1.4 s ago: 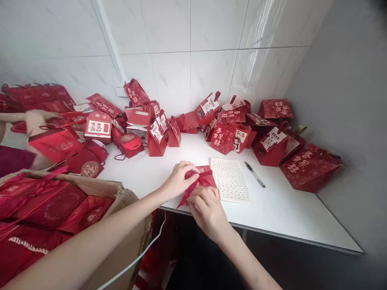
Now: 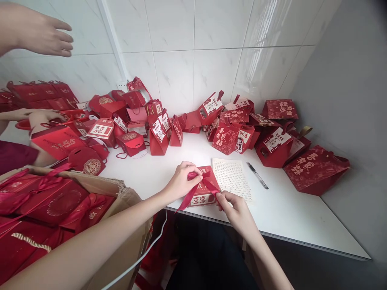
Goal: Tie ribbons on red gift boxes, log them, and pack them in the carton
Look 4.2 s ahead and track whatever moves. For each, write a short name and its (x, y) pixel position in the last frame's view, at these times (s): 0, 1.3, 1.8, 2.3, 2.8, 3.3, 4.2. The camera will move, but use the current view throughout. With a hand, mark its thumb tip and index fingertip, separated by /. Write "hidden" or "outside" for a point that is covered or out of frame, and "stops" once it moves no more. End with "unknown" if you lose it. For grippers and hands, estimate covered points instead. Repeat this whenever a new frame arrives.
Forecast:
red gift box with pink ribbon bow: (202, 186) (203, 186) (204, 187) (204, 186) (204, 186) (205, 187) (220, 179)
left hand: (200, 176)/(201, 177) (191, 170)/(190, 176) (190, 171)/(190, 178) (194, 167)/(190, 178) (203, 181)/(195, 175) (188, 186)/(191, 173) (218, 209)/(234, 211)
right hand: (216, 191)/(219, 208) (211, 168)/(214, 179) (213, 168)/(216, 179) (216, 172)/(218, 179) (215, 171)/(218, 177) (226, 172)/(226, 171) (217, 201)/(257, 163)

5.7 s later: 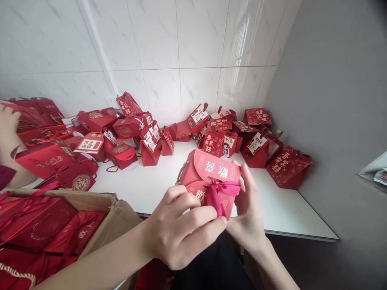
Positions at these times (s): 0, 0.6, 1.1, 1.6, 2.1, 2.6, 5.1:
red gift box with pink ribbon bow: (210, 184) (212, 187) (210, 185) (210, 185) (211, 187) (216, 186) (37, 235)
left hand: (207, 226)/(223, 220) (213, 231)/(227, 227) (211, 227)/(224, 223) (211, 228)/(224, 224) (213, 232)/(226, 228) (196, 201)/(207, 182) (16, 245)/outside
right hand: (208, 211)/(244, 167) (211, 214)/(247, 170) (209, 212)/(243, 170) (209, 212)/(243, 170) (211, 215)/(246, 172) (215, 208)/(245, 169) (200, 219)/(199, 225)

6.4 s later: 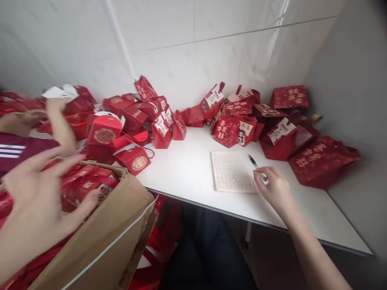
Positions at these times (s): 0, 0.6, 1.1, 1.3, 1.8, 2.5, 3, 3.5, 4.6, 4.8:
black and clear pen: (256, 167) (256, 165) (261, 175) (260, 178) (257, 171) (258, 172) (274, 175) (246, 168) stops
red tapered gift box with wedding couple picture and window: (161, 131) (161, 131) (161, 131) (161, 131) (161, 131) (161, 131) (161, 131) (161, 131) (172, 133) (177, 162)
notepad with handwritten entries: (233, 172) (224, 170) (214, 170) (213, 169) (212, 167) (210, 164) (204, 162) (206, 171) stops
left hand: (114, 190)/(113, 161) (204, 199)/(214, 184) (187, 198)/(208, 187) (187, 196)/(208, 186) (188, 196)/(209, 186) (186, 195)/(208, 186) (185, 200)/(207, 186) (193, 202)/(208, 185) (156, 128)/(156, 127) (164, 150)/(163, 151)
right hand: (254, 173)/(252, 174) (256, 159)/(249, 155) (244, 165)/(243, 173) (233, 169)/(241, 175) (237, 173)/(246, 179) (238, 174)/(247, 179) (247, 161)/(253, 169) (253, 165)/(249, 156) (256, 162)/(253, 164) (253, 162)/(250, 164)

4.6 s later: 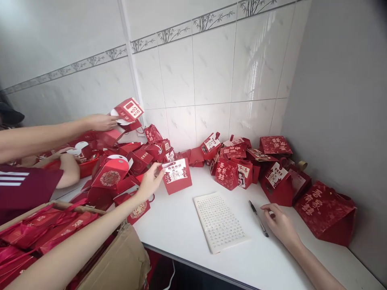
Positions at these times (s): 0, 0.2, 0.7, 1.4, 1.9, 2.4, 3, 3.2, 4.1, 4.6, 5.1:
red tapered gift box with wedding couple picture and window: (177, 176) (182, 207) (190, 221) (197, 225) stops
left hand: (164, 171)/(164, 170) (170, 194)/(169, 195) (178, 205)/(175, 207) (189, 203)/(185, 197) (194, 208)/(188, 206) (193, 204)/(200, 195) stops
right hand: (264, 209)/(261, 211) (261, 208)/(258, 210) (184, 204)/(183, 199) (195, 190)/(190, 194) (198, 195)/(196, 199) (201, 195)/(199, 193) (203, 202)/(197, 202) (203, 202)/(197, 203) (205, 203)/(200, 209) (202, 204)/(199, 200) (201, 205)/(202, 204)

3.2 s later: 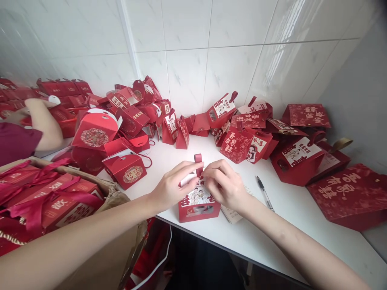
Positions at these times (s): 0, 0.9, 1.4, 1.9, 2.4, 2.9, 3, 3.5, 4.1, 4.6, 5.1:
left hand: (195, 176)/(207, 164) (196, 179)/(206, 165) (195, 177)/(206, 164) (195, 176)/(206, 165) (196, 176)/(205, 166) (195, 175)/(205, 167) (195, 175)/(205, 167) (195, 178)/(203, 167) (195, 177)/(202, 168) (195, 178)/(201, 161) (196, 177)/(197, 176)
right hand: (209, 176)/(201, 177) (212, 178)/(205, 185) (207, 178)/(204, 174) (206, 179)/(207, 179) (207, 177)/(210, 175) (207, 179)/(210, 176) (207, 178)/(210, 176) (207, 180)/(207, 176) (207, 179)/(208, 177) (206, 178)/(210, 179) (207, 177)/(205, 182)

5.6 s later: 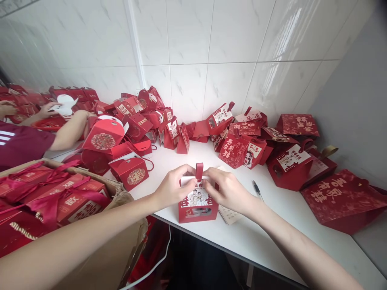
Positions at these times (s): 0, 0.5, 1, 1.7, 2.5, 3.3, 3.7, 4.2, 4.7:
red tapered gift box with wedding couple picture and window: (198, 200) (198, 200) (211, 165) (217, 165) (209, 168) (214, 177) (202, 181) (203, 181) (192, 196)
left hand: (196, 180)/(198, 179) (195, 179)/(198, 179) (197, 188)/(186, 151) (199, 193)/(182, 153) (185, 161)/(189, 164) (196, 176)/(196, 169) (187, 165)/(196, 176) (187, 163)/(194, 178) (173, 176)/(181, 186)
right hand: (207, 181)/(204, 185) (206, 180)/(206, 186) (241, 145)/(238, 152) (242, 149)/(246, 145) (224, 155)/(228, 157) (230, 147)/(236, 156) (219, 156)/(217, 157) (217, 160)/(216, 159) (214, 161)/(209, 160)

